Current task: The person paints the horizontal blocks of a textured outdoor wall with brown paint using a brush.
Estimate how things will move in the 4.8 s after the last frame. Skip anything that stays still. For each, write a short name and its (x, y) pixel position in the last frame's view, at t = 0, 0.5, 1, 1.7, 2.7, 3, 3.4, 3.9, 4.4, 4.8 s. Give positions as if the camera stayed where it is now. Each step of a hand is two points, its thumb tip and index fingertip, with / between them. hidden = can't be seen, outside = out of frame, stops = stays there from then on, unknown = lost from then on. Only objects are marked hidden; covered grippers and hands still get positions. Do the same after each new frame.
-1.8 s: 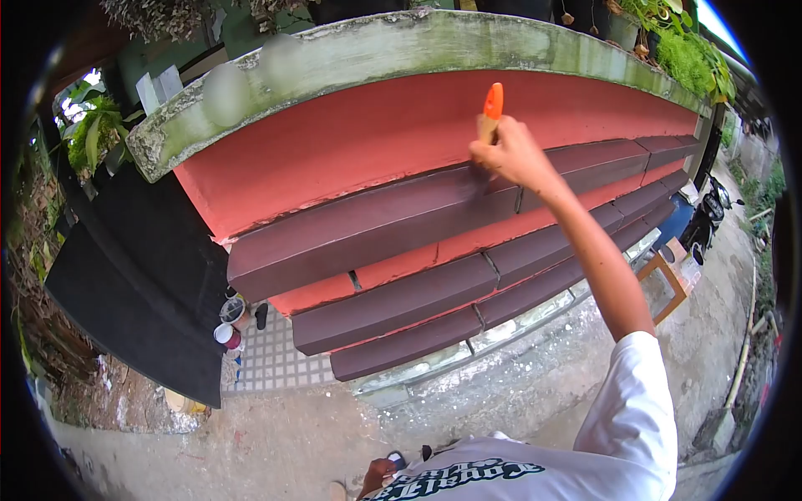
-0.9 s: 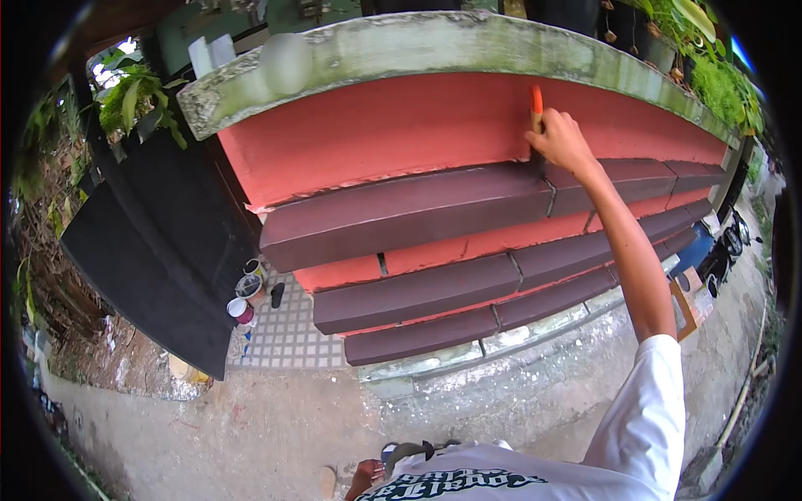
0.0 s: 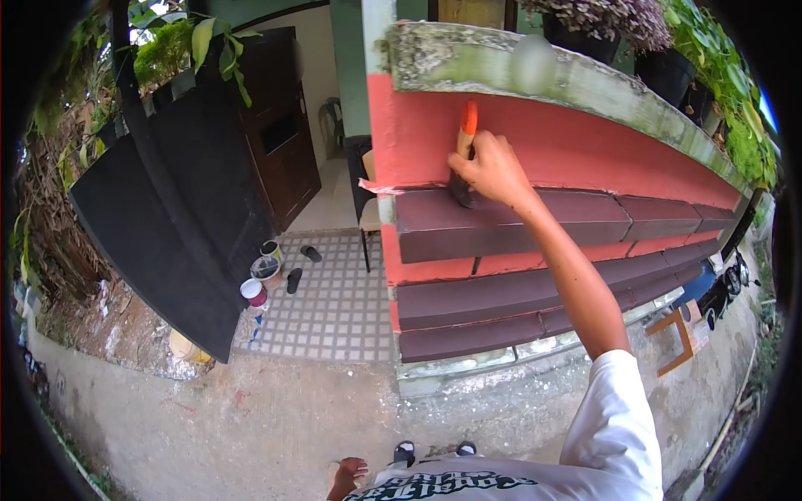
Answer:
paintbrush with orange-tipped handle: (465, 153) (421, 165) (452, 162) (499, 178) (485, 158) (538, 161) (608, 171) (640, 173) (618, 183) (573, 168)
left hand: (359, 458)/(364, 459) (338, 455)/(343, 455) (340, 454)/(345, 455) (346, 459)/(349, 453) (347, 457)/(351, 454) (354, 459)/(359, 453) (373, 459)/(382, 452) (400, 456)/(406, 447) (388, 455)/(394, 446) (376, 466)/(379, 452)
right hand: (458, 157)/(474, 166) (410, 163)/(418, 175) (436, 157)/(443, 171) (490, 175)/(493, 183) (475, 158)/(479, 169) (532, 162)/(536, 172) (603, 171)/(605, 179) (636, 172)/(644, 174) (614, 182)/(623, 185) (568, 174)/(579, 180)

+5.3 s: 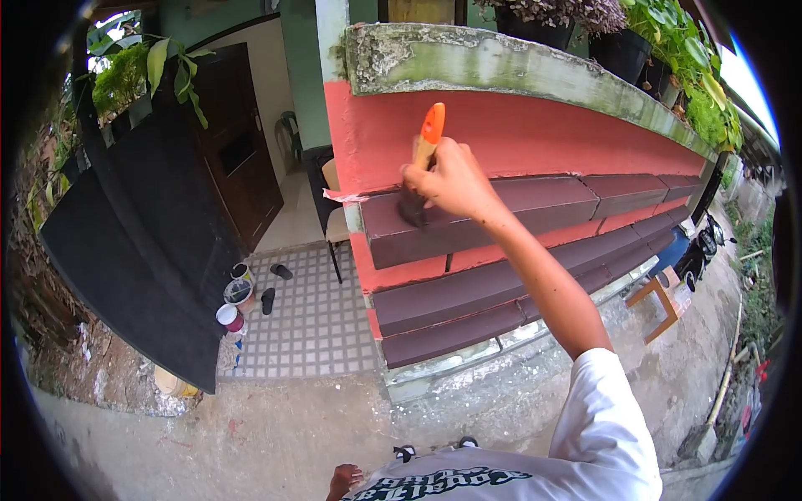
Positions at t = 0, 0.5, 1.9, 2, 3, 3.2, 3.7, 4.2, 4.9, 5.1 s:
paintbrush with orange-tipped handle: (422, 163) (490, 173) (628, 417) (647, 415) (705, 339) (708, 336) (724, 311) (728, 293) (717, 277) (707, 275)
left hand: (359, 475)/(359, 467) (352, 466)/(356, 459) (468, 424)/(468, 427) (486, 411)/(487, 415) (590, 360)/(591, 365) (627, 333)/(626, 336) (636, 338)/(634, 342) (660, 314)/(658, 318) (675, 286)/(673, 289) (679, 313)/(678, 316)
right hand: (413, 170)/(425, 180) (476, 173)/(487, 179) (637, 412)/(630, 414) (655, 416)/(650, 415) (709, 339)/(706, 339) (712, 337)/(710, 337) (727, 311)/(725, 311) (730, 292)/(728, 292) (718, 275)/(717, 276) (707, 273)/(706, 274)

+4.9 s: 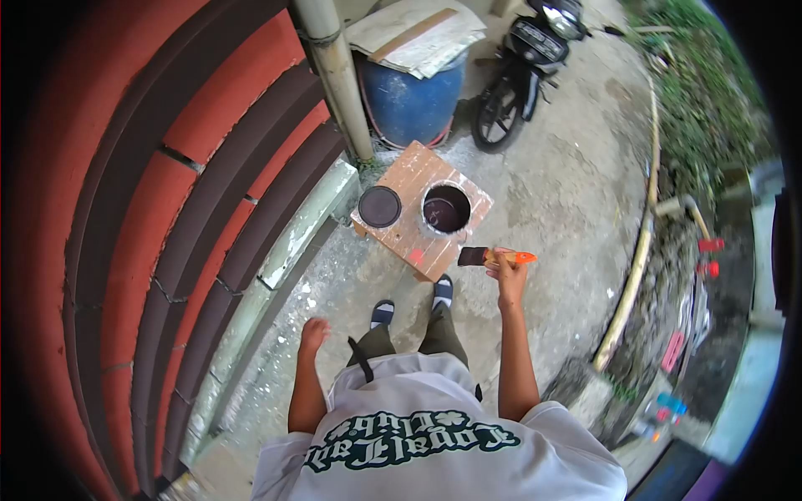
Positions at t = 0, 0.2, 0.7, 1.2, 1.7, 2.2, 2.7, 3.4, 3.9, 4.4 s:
paintbrush with orange-tipped handle: (495, 257) (480, 210) (444, 206) (447, 210) (453, 207) (451, 212) (302, 239) (247, 219) (290, 103) (298, 74)
left hand: (324, 320)/(327, 323) (343, 382)/(347, 383) (388, 423)/(392, 425) (386, 415)/(391, 416) (412, 431)/(418, 429) (324, 367)/(328, 364) (340, 418)/(346, 415) (313, 395)/(318, 391) (336, 380)/(336, 374) (331, 362)/(337, 356)
right hand: (498, 251)/(495, 250) (478, 203)/(476, 203) (445, 203)/(451, 205) (447, 200)/(448, 202) (448, 202)/(444, 203) (459, 205)/(451, 201) (316, 229)/(304, 228) (239, 218)/(242, 206) (276, 106)/(286, 94) (285, 72)/(294, 67)

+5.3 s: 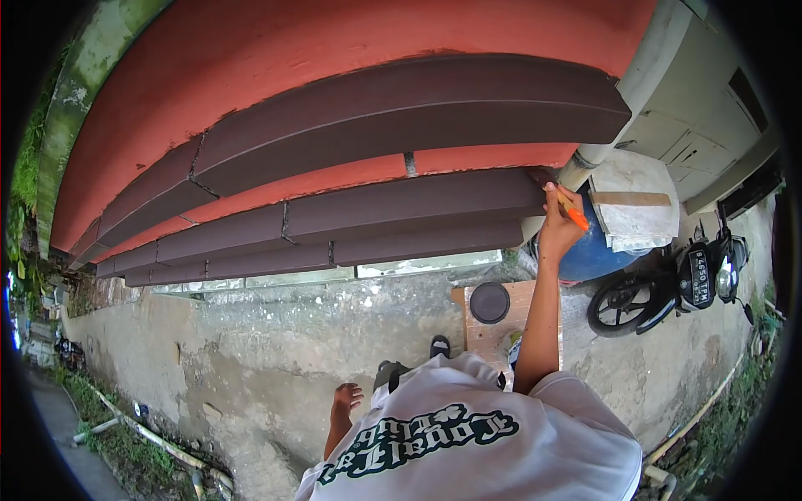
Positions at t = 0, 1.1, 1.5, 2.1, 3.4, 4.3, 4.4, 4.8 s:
paintbrush with orange-tipped handle: (559, 197) (487, 196) (414, 208) (315, 225) (285, 202) (323, 194) (316, 196) (286, 202)
left hand: (352, 384)/(357, 384) (320, 378)/(326, 377) (303, 376)/(310, 375) (295, 392)/(302, 392) (296, 383)/(302, 382) (293, 372)/(300, 372) (292, 373)/(299, 372) (297, 385)/(304, 386)
right hand: (552, 186)/(558, 189) (482, 187)/(494, 195) (406, 199)/(420, 205) (306, 217)/(320, 223) (274, 198)/(288, 196) (313, 201)/(325, 196) (309, 198)/(318, 188) (273, 205)/(288, 200)

